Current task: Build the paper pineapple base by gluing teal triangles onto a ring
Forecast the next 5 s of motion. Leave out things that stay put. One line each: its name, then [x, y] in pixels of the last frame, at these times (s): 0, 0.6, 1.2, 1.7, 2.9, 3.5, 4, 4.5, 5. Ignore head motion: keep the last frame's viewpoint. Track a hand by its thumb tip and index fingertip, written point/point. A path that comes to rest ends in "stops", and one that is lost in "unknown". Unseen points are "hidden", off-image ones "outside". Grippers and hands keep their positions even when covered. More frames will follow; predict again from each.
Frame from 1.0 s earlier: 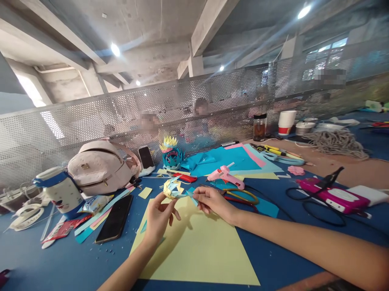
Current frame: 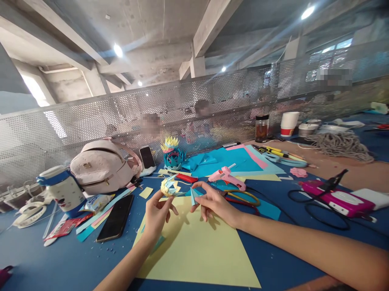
yellow paper ring with teal spikes: [170, 188] [170, 188] [170, 187] [170, 187] [174, 189] [184, 198] stops
folded teal paper triangle: [194, 196] [196, 201] [194, 200] [194, 203] [196, 200] [195, 201] [194, 208] [192, 206] [192, 202]
left hand: [175, 195]/[174, 190] [175, 194]/[175, 192] [176, 194]/[174, 191] [176, 195]/[174, 191] [179, 197]/[177, 199] [186, 208]/[184, 206] [188, 210]/[186, 208] [185, 202]/[187, 201] [182, 198]/[183, 200]
right hand: [195, 195]/[193, 190] [194, 198]/[193, 200] [194, 196]/[194, 200] [193, 199]/[193, 204] [195, 197]/[197, 199] [199, 197]/[197, 199] [198, 205]/[195, 205] [194, 208]/[197, 208] [194, 206]/[194, 203]

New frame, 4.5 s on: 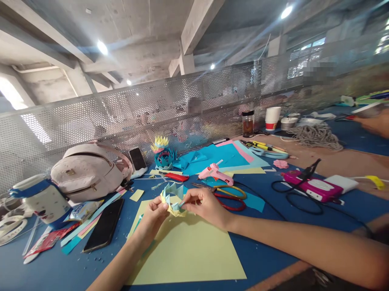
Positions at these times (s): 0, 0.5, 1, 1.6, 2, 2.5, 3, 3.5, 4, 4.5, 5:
yellow paper ring with teal spikes: [173, 199] [172, 198] [171, 198] [172, 199] [175, 200] [172, 197] [181, 208] [184, 213] [190, 221] [191, 223] [194, 224]
left hand: [170, 203]/[173, 201] [168, 198]/[170, 200] [168, 197]/[167, 204] [173, 202]/[169, 202] [174, 202]/[174, 202] [176, 208]/[174, 208] [169, 217]/[175, 215] [172, 219]/[176, 217] [178, 227]/[180, 226] [180, 229]/[182, 229] [181, 232]/[183, 230]
right hand: [179, 208]/[183, 208] [179, 205]/[180, 203] [178, 203]/[182, 203] [177, 212]/[181, 214] [177, 208]/[175, 207] [179, 207]/[177, 206] [184, 201]/[182, 197] [180, 204]/[183, 201] [177, 210]/[182, 204] [177, 207]/[182, 205] [178, 205]/[188, 207]

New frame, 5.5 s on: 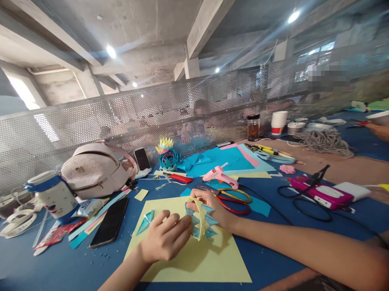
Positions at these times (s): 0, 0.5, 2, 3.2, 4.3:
right hand: [186, 206]/[196, 206] [185, 211]/[192, 212] [185, 213]/[192, 211] [186, 216]/[192, 213] [186, 211]/[190, 210]

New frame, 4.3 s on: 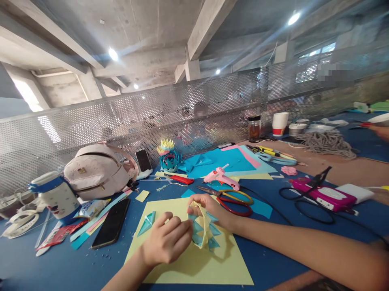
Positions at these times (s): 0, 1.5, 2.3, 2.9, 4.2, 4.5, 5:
yellow paper ring with teal spikes: [204, 226] [175, 192] [182, 200] [185, 198] [187, 204] stops
left hand: [188, 232]/[190, 231] [178, 202]/[177, 201] [182, 208]/[178, 215] [185, 208]/[183, 203] [187, 211]/[181, 215] [187, 212]/[183, 211] [187, 212]/[184, 215]
right hand: [187, 212]/[191, 211] [191, 194]/[188, 204] [188, 201]/[192, 212] [186, 202]/[191, 206] [188, 203]/[192, 212] [188, 204]/[194, 213] [186, 207]/[187, 208]

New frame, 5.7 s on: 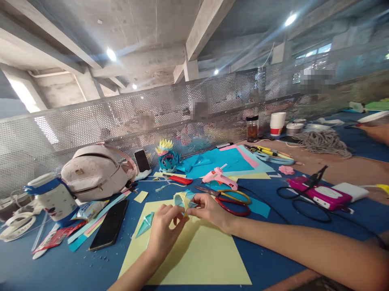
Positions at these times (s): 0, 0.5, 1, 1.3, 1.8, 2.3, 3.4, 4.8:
left hand: [184, 217]/[185, 218] [180, 207]/[180, 211] [180, 209]/[181, 214] [180, 208]/[181, 214] [179, 210]/[179, 218] [181, 209]/[182, 215] [183, 211]/[184, 215] [185, 212]/[182, 219]
right hand: [184, 213]/[185, 209] [184, 206]/[183, 206] [183, 209]/[185, 208] [185, 211]/[184, 206] [183, 212]/[181, 205] [183, 210]/[180, 201] [184, 211]/[186, 207] [182, 215]/[183, 208]

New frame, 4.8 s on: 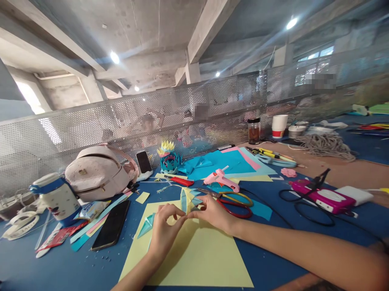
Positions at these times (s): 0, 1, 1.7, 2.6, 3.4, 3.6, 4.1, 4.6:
yellow paper ring with teal spikes: [190, 200] [186, 200] [186, 200] [189, 205] [187, 220] [188, 218] [195, 228] [195, 228]
left hand: [187, 213]/[184, 220] [186, 212]/[186, 212] [183, 209]/[184, 212] [177, 205]/[179, 199] [181, 212]/[187, 207] [178, 209]/[184, 205] [186, 212]/[188, 211] [185, 213]/[185, 214]
right hand: [185, 216]/[185, 209] [187, 206]/[186, 201] [189, 199]/[192, 209] [190, 200]/[192, 211] [187, 204]/[192, 212] [187, 206]/[189, 200] [187, 207]/[190, 209] [188, 209]/[190, 210]

